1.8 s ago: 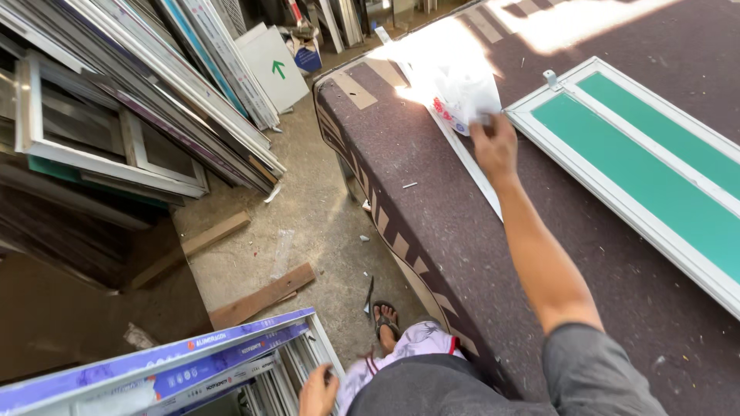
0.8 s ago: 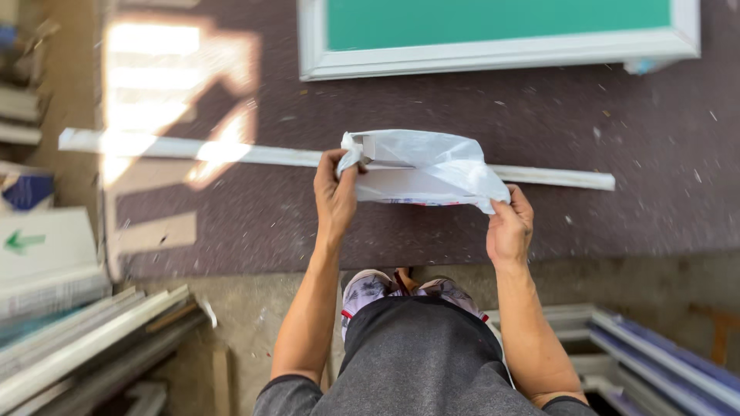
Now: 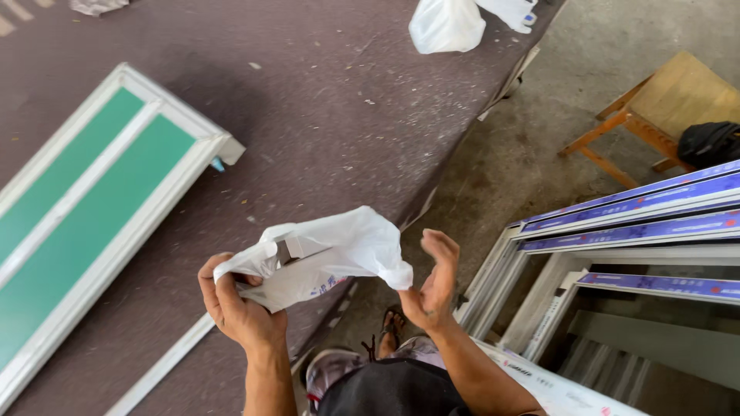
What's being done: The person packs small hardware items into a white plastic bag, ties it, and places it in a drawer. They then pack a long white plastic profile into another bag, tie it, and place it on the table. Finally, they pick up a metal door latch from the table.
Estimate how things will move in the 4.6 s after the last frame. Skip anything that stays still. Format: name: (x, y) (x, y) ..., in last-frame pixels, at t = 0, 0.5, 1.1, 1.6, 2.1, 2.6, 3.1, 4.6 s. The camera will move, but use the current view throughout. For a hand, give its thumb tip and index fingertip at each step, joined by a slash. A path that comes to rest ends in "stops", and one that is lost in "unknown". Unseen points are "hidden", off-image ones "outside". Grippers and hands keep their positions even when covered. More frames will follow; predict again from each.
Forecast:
white plastic bag with red and blue print: (321, 259) (398, 187) (411, 105) (339, 50) stops
small knotted white plastic bag: (449, 23) (449, 23) (449, 23) (449, 23) (450, 33) (469, 28) (464, 61) (460, 57)
left hand: (224, 267)/(228, 258) (323, 163)/(334, 152) (367, 117)/(359, 107) (295, 53)/(256, 51) (474, 46)/outside (490, 44)/(486, 31) (496, 55)/(481, 44) (479, 45)/(474, 55)
right hand: (389, 272)/(419, 239) (487, 187)/(473, 181) (456, 110)/(458, 87) (417, 73)/(412, 46) (489, 62)/(486, 61) (498, 56)/(480, 33) (485, 37)/(478, 32) outside

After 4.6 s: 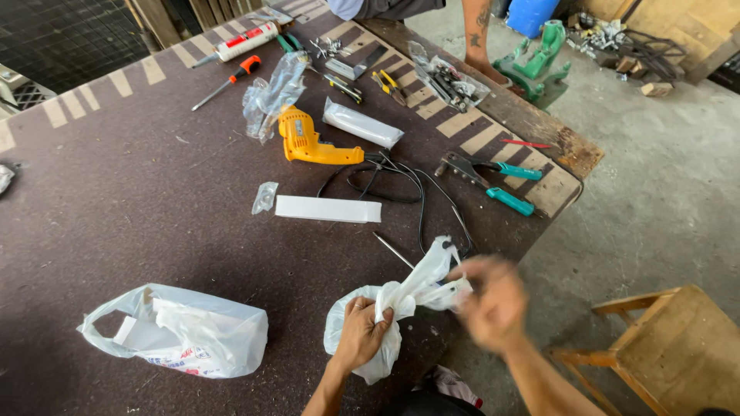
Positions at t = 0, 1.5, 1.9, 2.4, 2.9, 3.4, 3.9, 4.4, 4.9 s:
small knotted white plastic bag: (368, 326) (363, 324) (363, 328) (363, 326) (364, 331) (363, 329) (366, 330) (376, 276) (406, 335)
left hand: (394, 317)/(391, 320) (390, 339)/(393, 317) (401, 340)/(391, 322) (392, 328)/(388, 322) (390, 336)/(389, 323) (392, 329)/(389, 323) (386, 340)/(384, 325) (380, 281)/(384, 272) (361, 357)/(359, 349)
right hand: (459, 292)/(471, 300) (399, 355)/(378, 312) (404, 335)/(408, 353) (434, 274)/(416, 276) (391, 326)/(381, 316) (407, 323)/(395, 311) (418, 326)/(417, 324) (415, 331)/(424, 355) (367, 309)/(348, 315)

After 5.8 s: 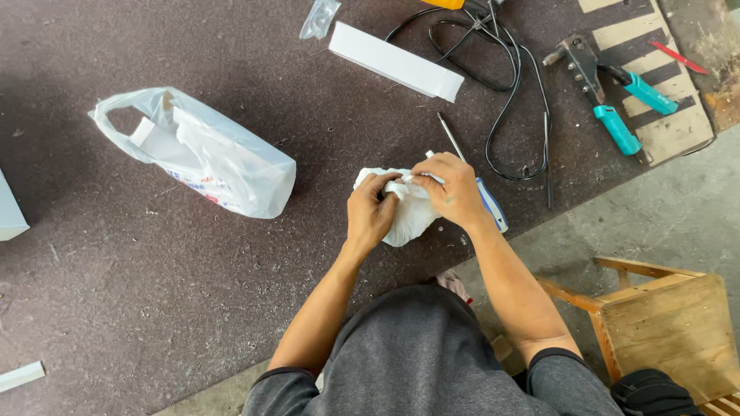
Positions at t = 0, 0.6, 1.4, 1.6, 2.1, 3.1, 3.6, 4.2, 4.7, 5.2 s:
left hand: (394, 194)/(397, 177) (401, 190)/(400, 182) (394, 191)/(395, 182) (395, 198)/(398, 183) (405, 207)/(398, 201) (401, 199)/(397, 190) (398, 194)/(389, 192) (411, 214)/(414, 187) stops
right hand: (415, 179)/(416, 173) (416, 202)/(418, 182) (398, 207)/(399, 193) (408, 207)/(408, 190) (419, 200)/(415, 189) (406, 202)/(409, 197) (398, 210)/(411, 200) (421, 198)/(423, 195) (421, 197)/(423, 197) (403, 197)/(425, 207)

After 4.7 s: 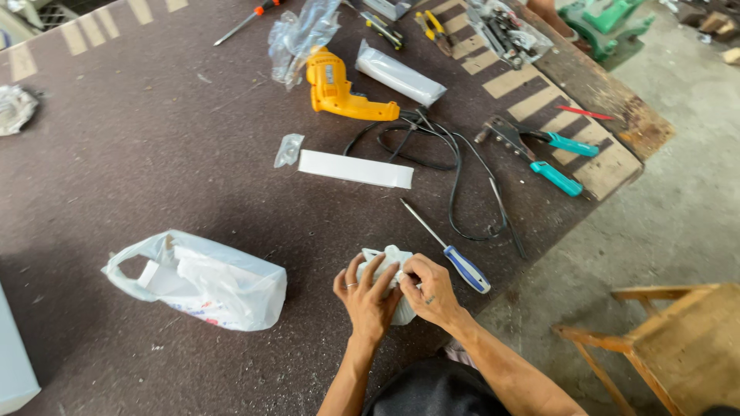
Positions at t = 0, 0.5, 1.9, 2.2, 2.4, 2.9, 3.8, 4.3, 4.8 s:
small knotted white plastic bag: (387, 280) (391, 280) (383, 302) (368, 303) (347, 314) (443, 348) (453, 237) (465, 249) (465, 249)
left hand: (402, 284)/(395, 264) (400, 287)/(392, 266) (379, 321)/(355, 263) (371, 325)/(341, 277) (363, 322)/(330, 296) (450, 363)/(432, 308) (475, 226)/(447, 227) (468, 235)/(451, 217) (468, 229)/(466, 207)
right hand: (404, 274)/(406, 274) (388, 277)/(411, 283) (434, 332)/(436, 338) (481, 360)/(484, 362) (506, 369)/(508, 375) (566, 382)/(560, 388) (535, 378)/(532, 387) (522, 385)/(520, 394) (510, 386)/(511, 396)

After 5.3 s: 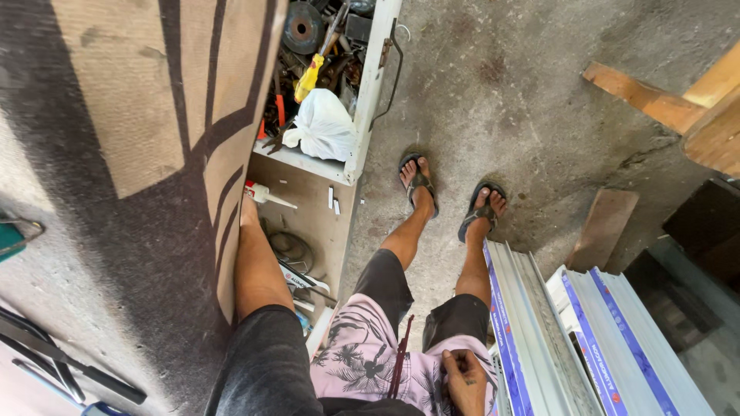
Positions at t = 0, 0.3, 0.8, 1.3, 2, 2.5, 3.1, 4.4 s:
small knotted white plastic bag: (323, 125) (323, 125) (341, 136) (340, 119) hidden hidden hidden hidden
blue and white screwdriver: (83, 407) (83, 407) (83, 407) (83, 407) (83, 407) (83, 407) (83, 407) (135, 398)
thin dark metal file: (72, 363) (72, 363) (72, 363) (72, 363) (72, 363) (72, 363) (158, 225) (138, 336)
left hand: (250, 167)/(215, 156) (287, 180)/(257, 174) (363, 133)/(312, 100) (348, 135)/(329, 90) (484, 325)/(480, 288) (145, 375)/(80, 369) (173, 347)/(82, 348) (177, 398)/(164, 400)
right hand: (438, 332)/(439, 340) (440, 332)/(441, 341) (448, 341)/(450, 351) (433, 328)/(437, 336) (443, 325)/(444, 331) (187, 336)/(169, 314) (245, 232)/(224, 204) (181, 348)/(151, 344)

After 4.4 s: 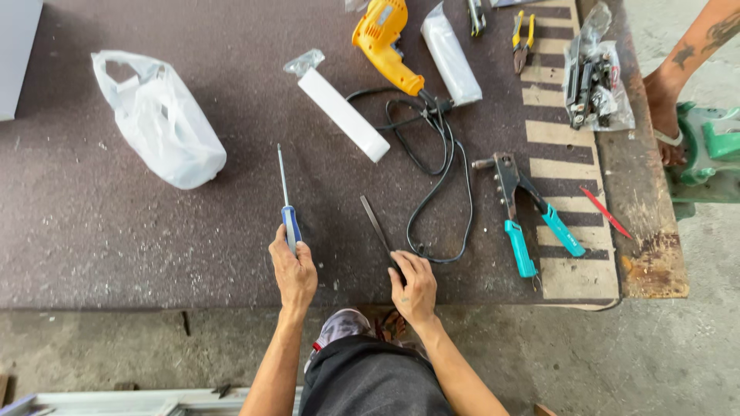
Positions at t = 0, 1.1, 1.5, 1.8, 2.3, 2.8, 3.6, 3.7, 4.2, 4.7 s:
blue and white screwdriver: (288, 208) (306, 191) (351, 234) (404, 245) (551, 249) (547, 247) stops
thin dark metal file: (380, 233) (392, 237) (363, 247) (400, 234) (543, 230) (527, 235) (522, 239) (522, 239) hidden hidden
thin red blade: (606, 213) (606, 213) (606, 213) (606, 213) (606, 213) (606, 213) (594, 213) (593, 212) (553, 233) (532, 228)
left hand: (300, 243)/(281, 226) (329, 230)/(305, 206) (358, 281)/(351, 246) (393, 302)/(394, 256) (364, 285)/(371, 258) (363, 284)/(367, 260) (349, 264)/(339, 241) (348, 263)/(338, 241) (355, 260)/(346, 238) (339, 234)/(330, 221)
right hand: (392, 269)/(394, 253) (400, 263)/(402, 251) (376, 277)/(368, 268) (393, 268)/(405, 251) (537, 259)/(554, 243) (540, 266)/(549, 248) (598, 238)/(609, 235) (598, 233)/(608, 233) (562, 250)/(571, 243) (358, 161)/(358, 121)

